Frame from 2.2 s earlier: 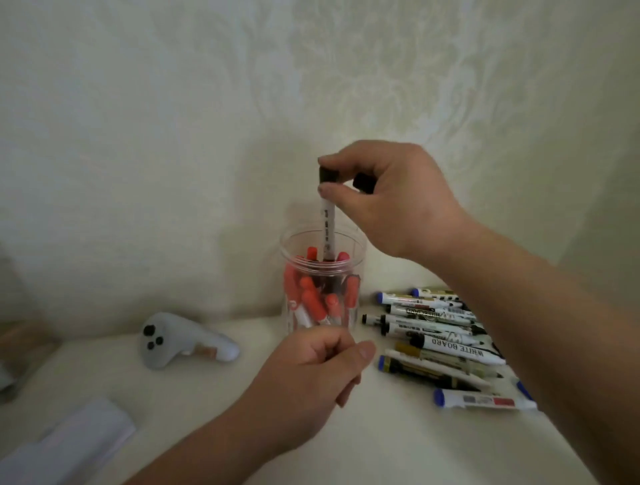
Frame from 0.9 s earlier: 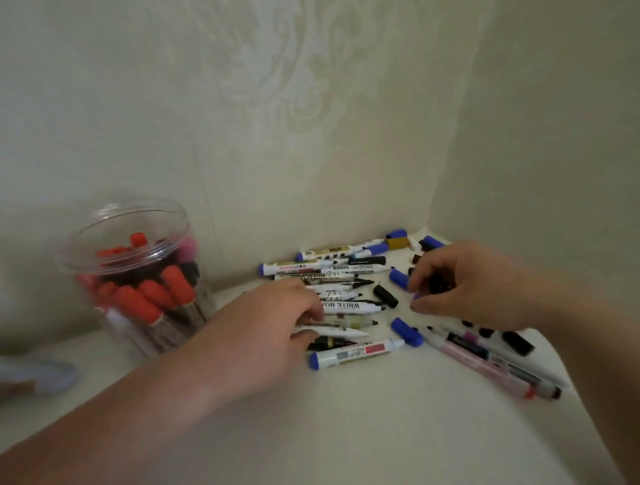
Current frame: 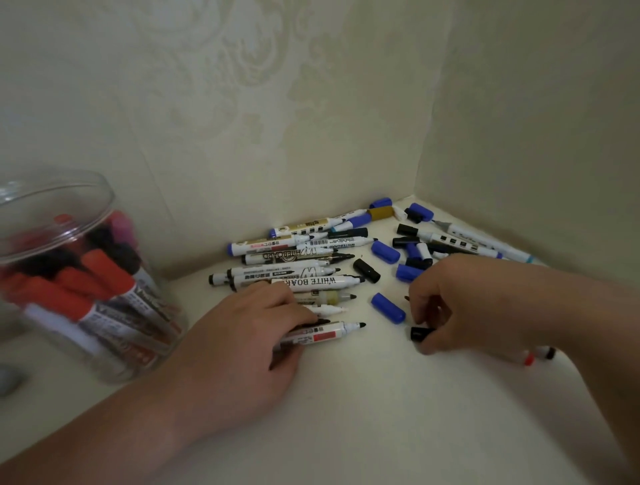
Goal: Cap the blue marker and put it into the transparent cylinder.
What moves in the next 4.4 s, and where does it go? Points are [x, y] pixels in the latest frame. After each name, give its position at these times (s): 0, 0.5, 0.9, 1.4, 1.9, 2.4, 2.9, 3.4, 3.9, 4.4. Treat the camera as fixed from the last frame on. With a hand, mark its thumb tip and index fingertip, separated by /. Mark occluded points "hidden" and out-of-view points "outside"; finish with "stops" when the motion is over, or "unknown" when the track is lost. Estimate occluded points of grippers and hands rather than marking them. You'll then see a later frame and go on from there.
black marker cap: [421, 334] [422, 319] [418, 327] stops
white blue-ink marker with gold and red label: [315, 335] [327, 326] [321, 346] [376, 291] [373, 321] [369, 305] [366, 301] [366, 277] [365, 277] [360, 270]
white blue-ink marker with gold and red label: [308, 227] [308, 227] [308, 227] [308, 227] [308, 227] [308, 227] [310, 230] [404, 186] [391, 288] [380, 272]
left hand: [302, 345]/[320, 323] [329, 330]/[331, 322] [351, 352]/[337, 342] [401, 295]/[411, 293] [397, 286]/[416, 283] [399, 294]/[398, 302] [387, 294]/[398, 285] [388, 282]/[405, 272] [392, 286]/[413, 270] [392, 295]/[400, 269]
right hand: [407, 345]/[423, 329] [407, 325]/[423, 310] [458, 235]/[474, 245] [464, 252]/[467, 265] [419, 338]/[461, 323] [410, 309]/[425, 290] [321, 228]/[319, 219] [407, 168]/[413, 177] [385, 223]/[396, 241] [287, 241]/[289, 238]

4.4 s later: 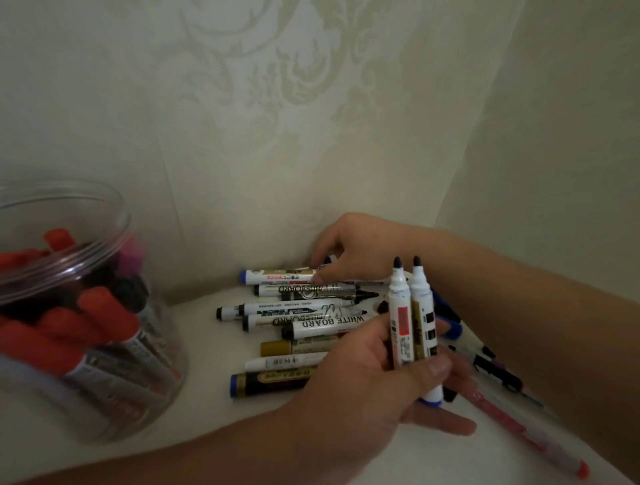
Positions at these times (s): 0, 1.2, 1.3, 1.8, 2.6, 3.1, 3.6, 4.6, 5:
white blue-ink marker with gold and red label: [402, 325] [408, 336] [424, 356] [440, 367] [263, 223] [372, 322] [385, 330] [388, 368] [386, 367]
white blue-ink marker with gold and red label: [425, 330] [439, 345] [455, 363] [468, 369] [285, 216] [397, 321] [416, 342] [413, 363] [412, 367]
white blue-ink marker with gold and red label: [288, 276] [463, 359] [481, 379] [491, 386] [314, 217] [416, 326] [432, 345] [427, 362] [428, 375]
black and gold marker with blue end: [275, 381] [275, 381] [275, 381] [275, 381] [305, 438] [489, 347] [453, 370] [453, 367] [449, 382]
white marker with black WHITE BOARD lettering: [328, 325] [328, 325] [328, 325] [338, 310] hidden hidden hidden hidden hidden
white marker with outlined WHITEBOARD lettering: [310, 291] [310, 291] [310, 291] [308, 290] [322, 291] [332, 291] stops
left hand: [443, 363]/[456, 333] [475, 396]/[489, 387] [486, 407]/[503, 402] [476, 415]/[494, 401] [329, 224]/[344, 218] [437, 350]/[431, 343] [449, 381]/[441, 354] [456, 390]/[446, 387] [467, 413]/[449, 382]
right hand: [308, 274]/[309, 269] [487, 299]/[459, 309] [437, 287]/[445, 285] [351, 316]/[352, 302] [340, 437]/[360, 424] [509, 327]/[491, 311] [470, 343]/[470, 339] [468, 374]/[477, 350] [561, 292]/[535, 296]

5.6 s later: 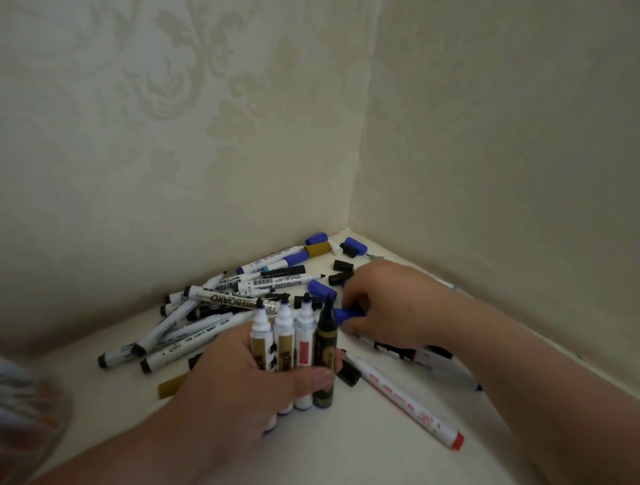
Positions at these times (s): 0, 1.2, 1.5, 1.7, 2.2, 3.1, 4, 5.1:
white blue-ink marker with gold and red label: [262, 355] [276, 357] [278, 355] [278, 354] [274, 354] [283, 349] [284, 358] [284, 348]
white blue-ink marker with gold and red label: [285, 352] [301, 360] [304, 357] [303, 357] [300, 356] [308, 351] [312, 364] [311, 355]
white blue-ink marker with gold and red label: [305, 352] [323, 363] [323, 361] [324, 360] [321, 358] [326, 356] [332, 371] [327, 355]
black and gold marker with blue end: [325, 353] [345, 366] [345, 365] [346, 363] [341, 368] [345, 371] [349, 383] [349, 366]
blue marker cap: [347, 315] [359, 309] [358, 308] [361, 307] [347, 326] [330, 321] [352, 331] [340, 306]
blue marker cap: [321, 291] [321, 291] [321, 291] [321, 291] [321, 291] [321, 291] [321, 291] [333, 218]
left hand: [331, 378]/[326, 354] [348, 391]/[350, 358] [347, 382]/[342, 368] [345, 381]/[341, 368] [341, 385]/[341, 360] [346, 382]/[339, 354] [347, 405]/[340, 368] [346, 380]/[331, 344]
right hand: [340, 317]/[346, 313] [374, 294]/[353, 275] [373, 297]/[361, 252] [375, 295]/[369, 266] [353, 334]/[357, 297] [343, 306]/[340, 284] [392, 248]/[370, 241] [331, 223]/[341, 210]

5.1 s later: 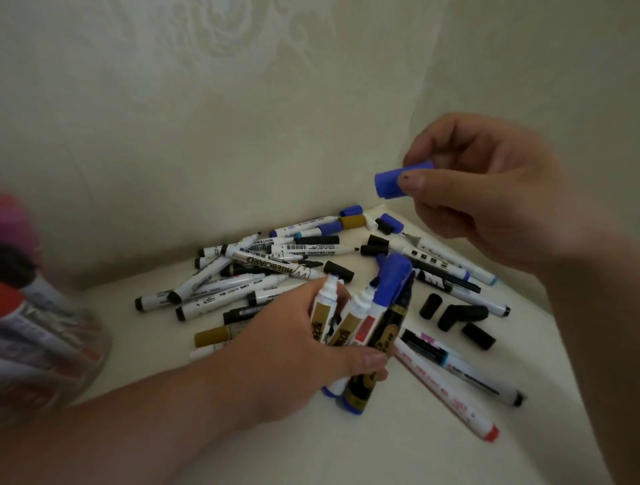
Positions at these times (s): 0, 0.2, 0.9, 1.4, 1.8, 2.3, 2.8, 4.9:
white blue-ink marker with gold and red label: [322, 315] [321, 314] [320, 312] [314, 313] [320, 316] [325, 316] [330, 316] [324, 329]
black and gold marker with blue end: [380, 342] [380, 345] [376, 345] [369, 352] [375, 345] [377, 343] [378, 346] [377, 359]
blue marker cap: [393, 278] [391, 282] [393, 273] [389, 281] [385, 287] [391, 276] [399, 271] [393, 306]
blue marker cap: [402, 180] [414, 230] [371, 282] [356, 287] [369, 290] [368, 279] [387, 294] [378, 307]
blue marker cap: [391, 222] [391, 222] [391, 222] [391, 222] [391, 222] [391, 222] [404, 179] [320, 295]
left hand: [385, 354]/[370, 317] [384, 353]/[366, 316] [381, 348]/[364, 314] [376, 348]/[362, 321] [381, 349]/[365, 316] [384, 351]/[348, 289] [390, 357]/[360, 303] [397, 359]/[376, 312]
right hand: [396, 187]/[407, 174] [428, 224]/[406, 204] [381, 276]/[375, 247] [371, 280]/[368, 262] [406, 258]/[396, 245] [401, 214]/[393, 205] [401, 179]/[402, 166] [324, 262]/[312, 272]

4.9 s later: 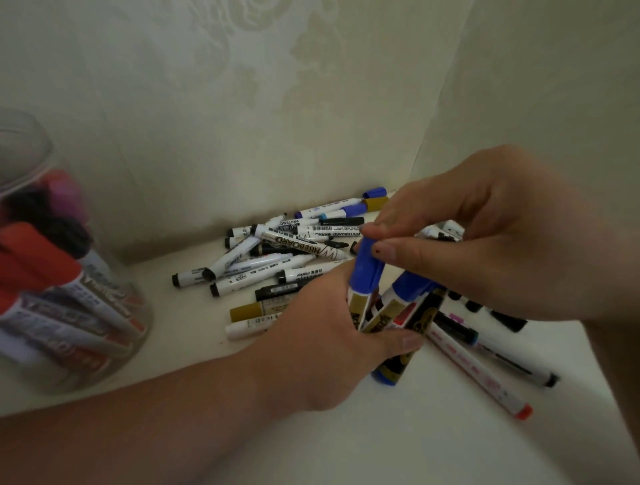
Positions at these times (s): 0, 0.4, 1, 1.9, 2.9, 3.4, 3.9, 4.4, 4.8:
white blue-ink marker with gold and red label: [358, 305] [365, 308] [363, 310] [364, 307] [295, 229] hidden hidden hidden hidden
white blue-ink marker with gold and red label: [385, 312] [392, 311] [389, 316] [391, 311] [314, 214] hidden outside outside outside
white blue-ink marker with gold and red label: [405, 314] [410, 316] [408, 318] [406, 311] [336, 213] outside outside outside outside
black and gold marker with blue end: [412, 335] [413, 334] [413, 337] [410, 328] [400, 198] outside [20, 65] [120, 96] [116, 102]
blue marker cap: [428, 283] hidden hidden hidden [328, 137] hidden outside outside outside
blue marker cap: [410, 285] [414, 291] [409, 294] [404, 293] [305, 143] hidden outside outside outside
blue marker cap: [367, 265] [372, 274] [373, 276] [378, 262] [283, 155] hidden outside outside outside
left hand: [432, 335]/[411, 289] [433, 338]/[410, 298] [434, 337]/[415, 288] [428, 331]/[406, 272] [363, 212]/[358, 211] outside outside outside outside
right hand: [368, 235]/[354, 245] [374, 318]/[358, 298] [367, 318]/[343, 273] [357, 268]/[373, 247] [386, 134]/[381, 163] outside outside [3, 53]/[17, 45] [12, 64]/[11, 58]

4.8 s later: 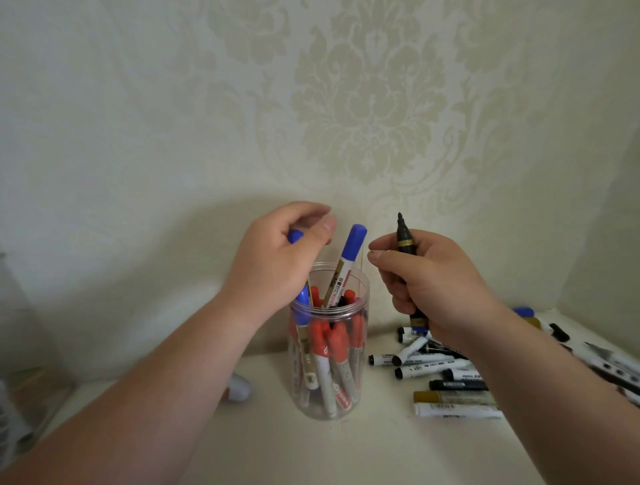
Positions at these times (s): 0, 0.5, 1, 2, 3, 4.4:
white blue-ink marker with gold and red label: [300, 270] [320, 346] [320, 346] hidden hidden hidden
white blue-ink marker with gold and red label: [340, 275] [334, 269] [339, 371] hidden hidden hidden
black and gold marker with blue end: [410, 272] [385, 250] [410, 259] outside outside outside
blue marker cap: [354, 242] [339, 237] hidden hidden hidden hidden
blue marker cap: [296, 238] [319, 312] [319, 312] hidden hidden hidden
slim white marker with blue print: hidden hidden hidden hidden [539, 326] [569, 376]
left hand: [325, 215]/[332, 212] [349, 253]/[350, 210] [368, 312]/[338, 263] [495, 318]/[491, 305] [519, 286]/[528, 279] [581, 399]/[560, 373]
right hand: [373, 256]/[372, 253] [351, 210]/[351, 229] [377, 246]/[373, 243] [627, 330]/[623, 317] [625, 344]/[627, 348] outside

